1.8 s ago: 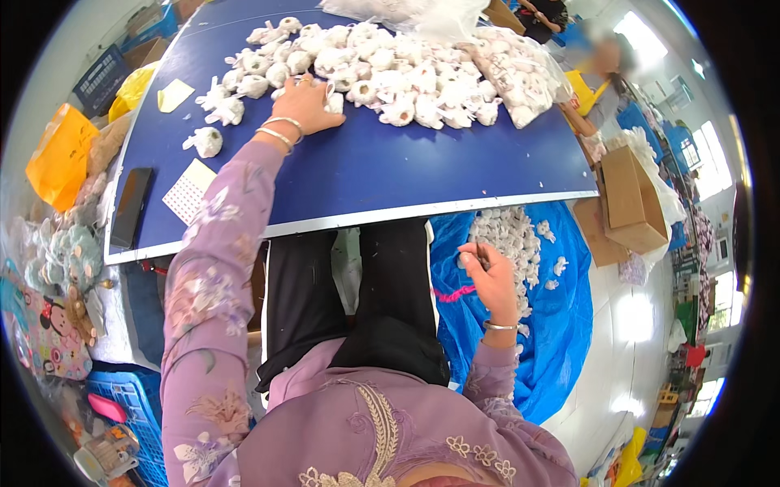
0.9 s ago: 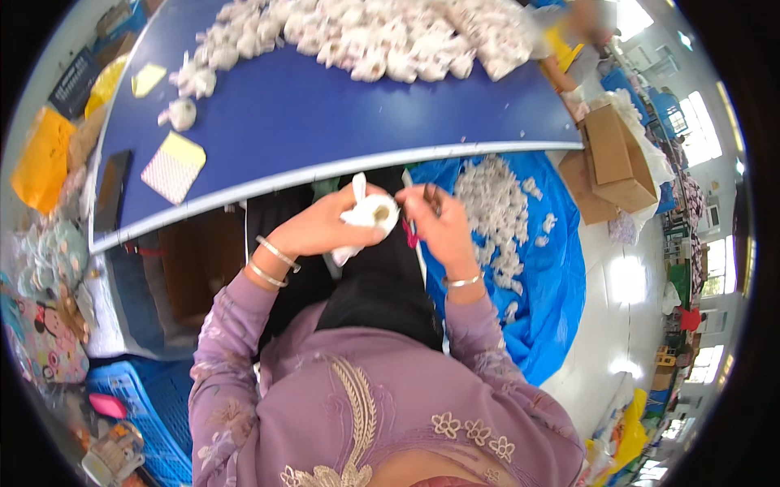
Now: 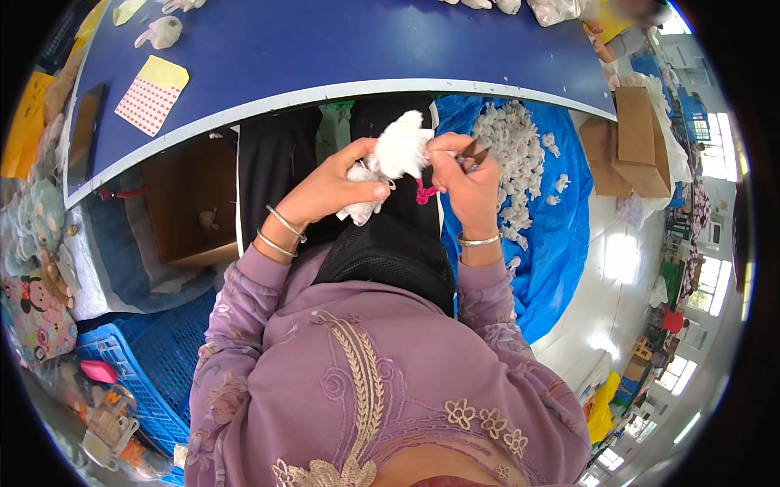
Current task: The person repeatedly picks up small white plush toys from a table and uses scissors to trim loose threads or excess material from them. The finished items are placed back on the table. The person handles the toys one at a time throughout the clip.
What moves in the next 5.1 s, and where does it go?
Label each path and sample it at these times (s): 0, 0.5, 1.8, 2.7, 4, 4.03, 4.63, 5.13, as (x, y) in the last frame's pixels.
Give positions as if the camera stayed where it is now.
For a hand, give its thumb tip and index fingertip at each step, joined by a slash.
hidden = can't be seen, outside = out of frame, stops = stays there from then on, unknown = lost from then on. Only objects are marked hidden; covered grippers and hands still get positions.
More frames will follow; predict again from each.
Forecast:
small thread snips with pink cord: (472, 156) (434, 166) (474, 168) (500, 155) (460, 153) (460, 153) (562, 156) (428, 173)
small white plush toy: (402, 146) (381, 154) (403, 162) (473, 144) hidden hidden hidden hidden
small white plush toy: (362, 183) (381, 196) (395, 198) (390, 191) (414, 181) (414, 181) hidden hidden
small white plush toy: (358, 208) (362, 209) (369, 202) (372, 196) (383, 213) (383, 213) (378, 179) (382, 171)
left hand: (391, 190)/(393, 158) (376, 156)/(394, 159) (385, 171)/(408, 144) (379, 153)/(397, 149) (404, 195)/(415, 157) (405, 195)/(414, 159) (374, 143)/(396, 145) (363, 137)/(397, 144)
right hand: (434, 153)/(429, 151) (403, 170)/(405, 173) (439, 169)/(445, 155) (474, 156)/(486, 135) (430, 149)/(424, 143) (429, 150)/(423, 143) (536, 141)/(539, 136) (394, 182)/(400, 161)

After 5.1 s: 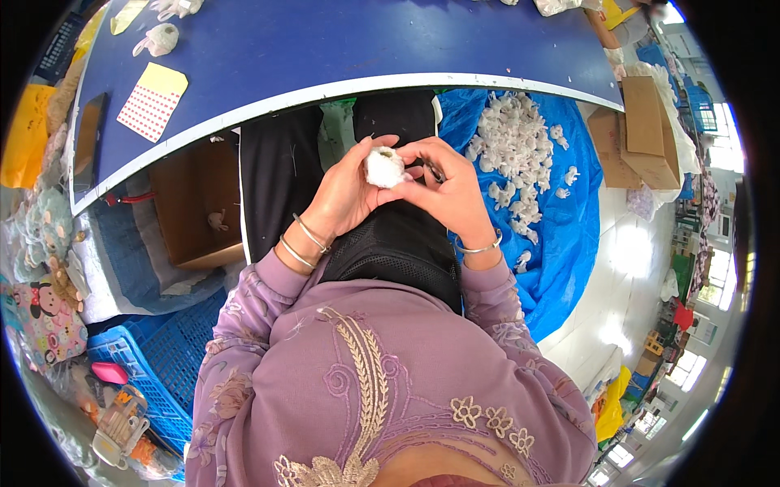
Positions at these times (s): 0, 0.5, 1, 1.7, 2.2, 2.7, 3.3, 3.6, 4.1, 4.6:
small thread snips with pink cord: (431, 169) (441, 153) (443, 160) (526, 141) (488, 137) (467, 109) (447, 53) (459, 63) (489, 95) (449, 157)
small white plush toy: (385, 168) (405, 185) (403, 173) hidden hidden hidden hidden hidden hidden hidden
small white plush toy: hidden hidden hidden hidden (275, 0) (422, 46) (420, 57) (414, 81) (425, 104) hidden
small white plush toy: hidden hidden hidden hidden hidden (357, 84) (378, 135) (396, 135) (395, 146) (402, 157)
small white plush toy: (158, 40) (158, 40) (158, 40) hidden hidden hidden (356, 183) (368, 186) (362, 199) (369, 212)
left hand: (365, 135)/(400, 140) (395, 162)/(415, 162) (396, 162)/(410, 149) outside (285, 14)/outside (372, 104)/(361, 67) (405, 150)/(395, 124) (418, 150)/(417, 119) (415, 162)/(421, 124) (427, 180)/(418, 138)
right hand: (397, 179)/(403, 157) (416, 155)/(414, 157) (415, 166)/(419, 164) (505, 134)/(501, 130) (463, 135)/(459, 130) (434, 106)/(447, 90) (417, 59)/(435, 35) (424, 68)/(426, 66) (460, 93)/(457, 93) (425, 167)/(419, 145)

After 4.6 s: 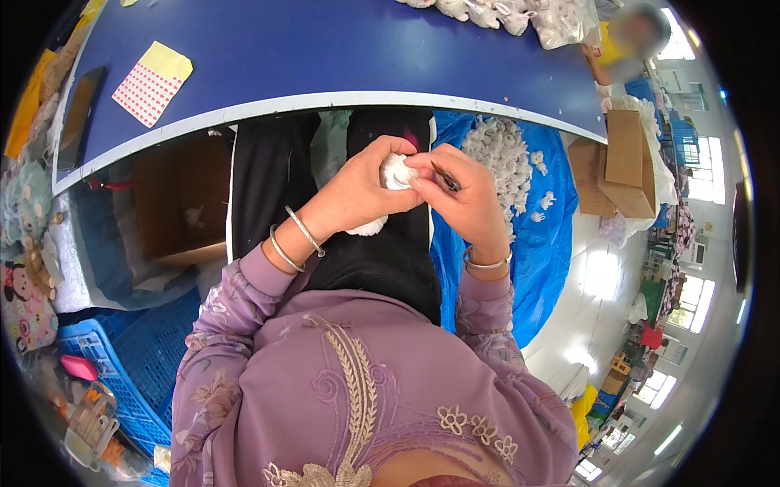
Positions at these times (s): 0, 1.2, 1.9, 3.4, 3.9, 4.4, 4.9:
small thread snips with pink cord: (445, 178) (431, 158) (441, 184) (438, 161) (422, 178) (440, 162) (557, 160)
small white plush toy: (399, 173) (395, 191) hidden hidden hidden hidden hidden
small white plush toy: (367, 225) (356, 225) (362, 193) (394, 187) (383, 169) (385, 171) hidden
left hand: (421, 198)/(414, 156) (391, 190)/(406, 174) (339, 131)/(375, 142) (393, 203)/(402, 164) (393, 187)/(386, 155) (393, 185)/(385, 153) (376, 151)/(383, 115)
right hand: (421, 184)/(417, 163) (407, 166)/(410, 175) (416, 187)/(421, 167) (414, 164)/(412, 176) (392, 179)/(403, 167) (417, 160)/(408, 165) (539, 146)/(538, 140)

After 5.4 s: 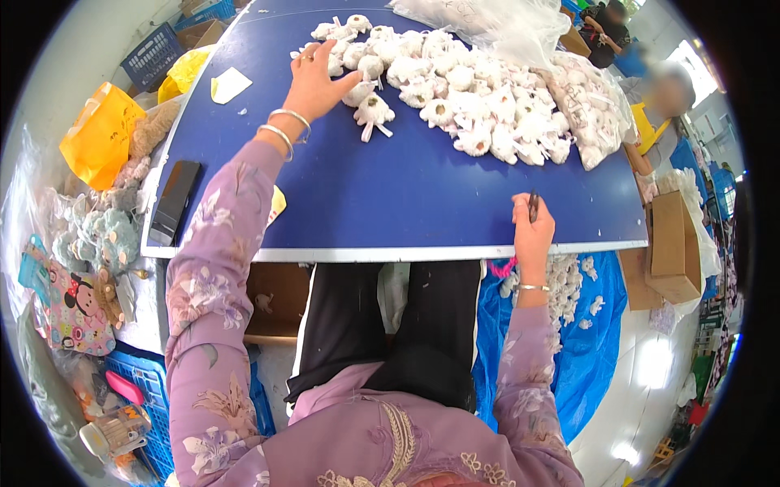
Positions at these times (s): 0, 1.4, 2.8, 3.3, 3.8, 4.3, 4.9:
small thread snips with pink cord: (534, 207) (530, 201) (481, 296) (525, 310) (465, 318) (477, 309) (486, 308)
small white plush toy: hidden hidden (454, 308) (512, 301) hidden hidden hidden
small white plush toy: hidden hidden (406, 302) (402, 295) (422, 311) (424, 308) (434, 316)
small white plush toy: (373, 112) (390, 150) (396, 183) (396, 183) hidden hidden hidden
small white plush toy: hidden (351, 148) (350, 170) stops
left hand: (360, 78)/(335, 41) (367, 132)/(349, 102) (393, 307)/(432, 295) (387, 290)/(425, 291) (409, 286)/(446, 306) (421, 308)/(444, 309) (438, 338)/(442, 305)
right hand: (519, 200)/(515, 205) (520, 193)/(518, 195) (466, 302)/(455, 293) (519, 296)/(510, 287) (437, 320)/(440, 303) (452, 307)/(447, 303) (458, 311)/(457, 309)

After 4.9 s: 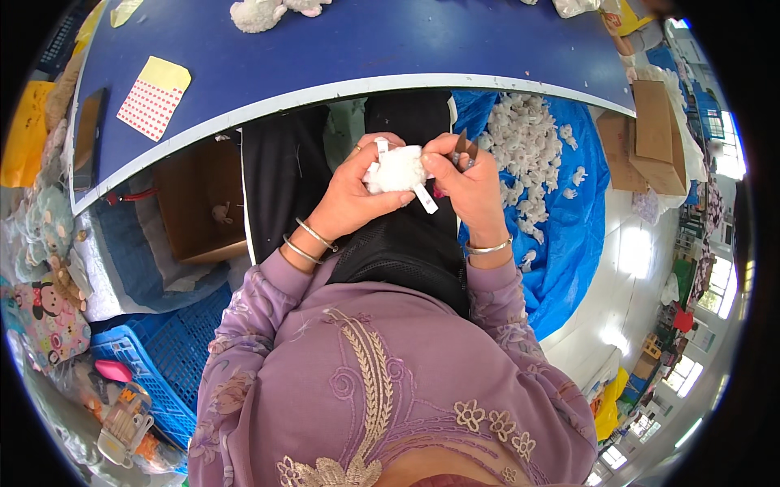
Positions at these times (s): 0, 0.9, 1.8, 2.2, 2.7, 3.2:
small thread snips with pink cord: (463, 152) (446, 164) (445, 139) (441, 140) (512, 143) (410, 176)
small white plush toy: (394, 180) (395, 172) (414, 177) (415, 181) hidden hidden
left hand: (409, 198)/(406, 155) (403, 186)/(409, 149) (410, 186)/(407, 167) (409, 183)/(402, 171) (344, 126)/(386, 137) (362, 134)/(403, 134)
right hand: (427, 159)/(426, 158) (413, 160)/(411, 162) (419, 139)/(417, 143) (417, 147)/(415, 153) (477, 147)/(483, 128) (397, 181)/(389, 171)

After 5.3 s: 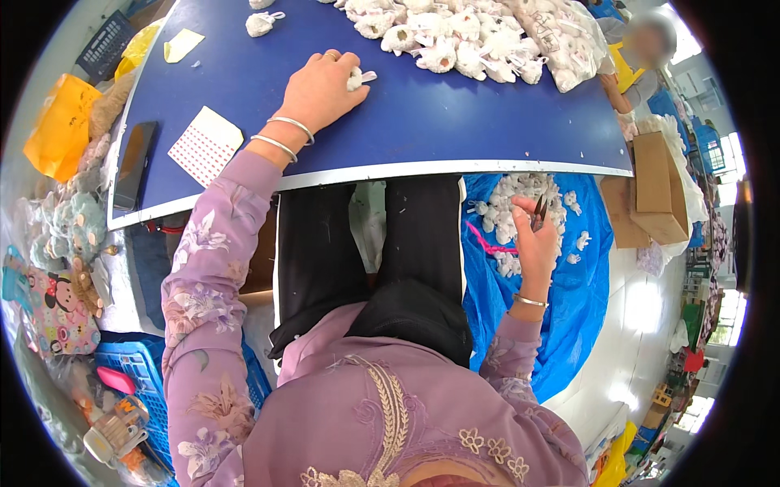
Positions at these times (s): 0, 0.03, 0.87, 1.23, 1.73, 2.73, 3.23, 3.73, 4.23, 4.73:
small thread snips with pink cord: (537, 215) (540, 218) (475, 224) (460, 228) (543, 209) (484, 219) (449, 225) (462, 247) (449, 229) (452, 234)
small white plush toy: (356, 79) (347, 72) (437, 202) (442, 230) hidden hidden hidden hidden hidden hidden
small white plush toy: hidden hidden (403, 239) (406, 255) (410, 238) (415, 229) (413, 231) hidden hidden hidden
small white plush toy: hidden hidden hidden (376, 282) (389, 272) (394, 271) (397, 268) (396, 253) (423, 235) (412, 236)
left hand: (359, 86)/(350, 63) (355, 81)/(346, 59) (397, 259)/(432, 224) (404, 275)/(435, 237) (404, 222)/(427, 215) (407, 221)/(419, 225) (410, 223)/(415, 216) (370, 198)/(404, 207) (414, 234)/(427, 213) (426, 253)/(425, 216)
right hand: (519, 211)/(519, 204) (519, 211)/(519, 204) (451, 228)/(451, 190) (437, 247)/(435, 213) (517, 209)/(526, 195) (446, 218)/(439, 237) (435, 231)/(426, 239) (424, 266)/(435, 232) (441, 233)/(428, 235) (426, 242)/(429, 233)

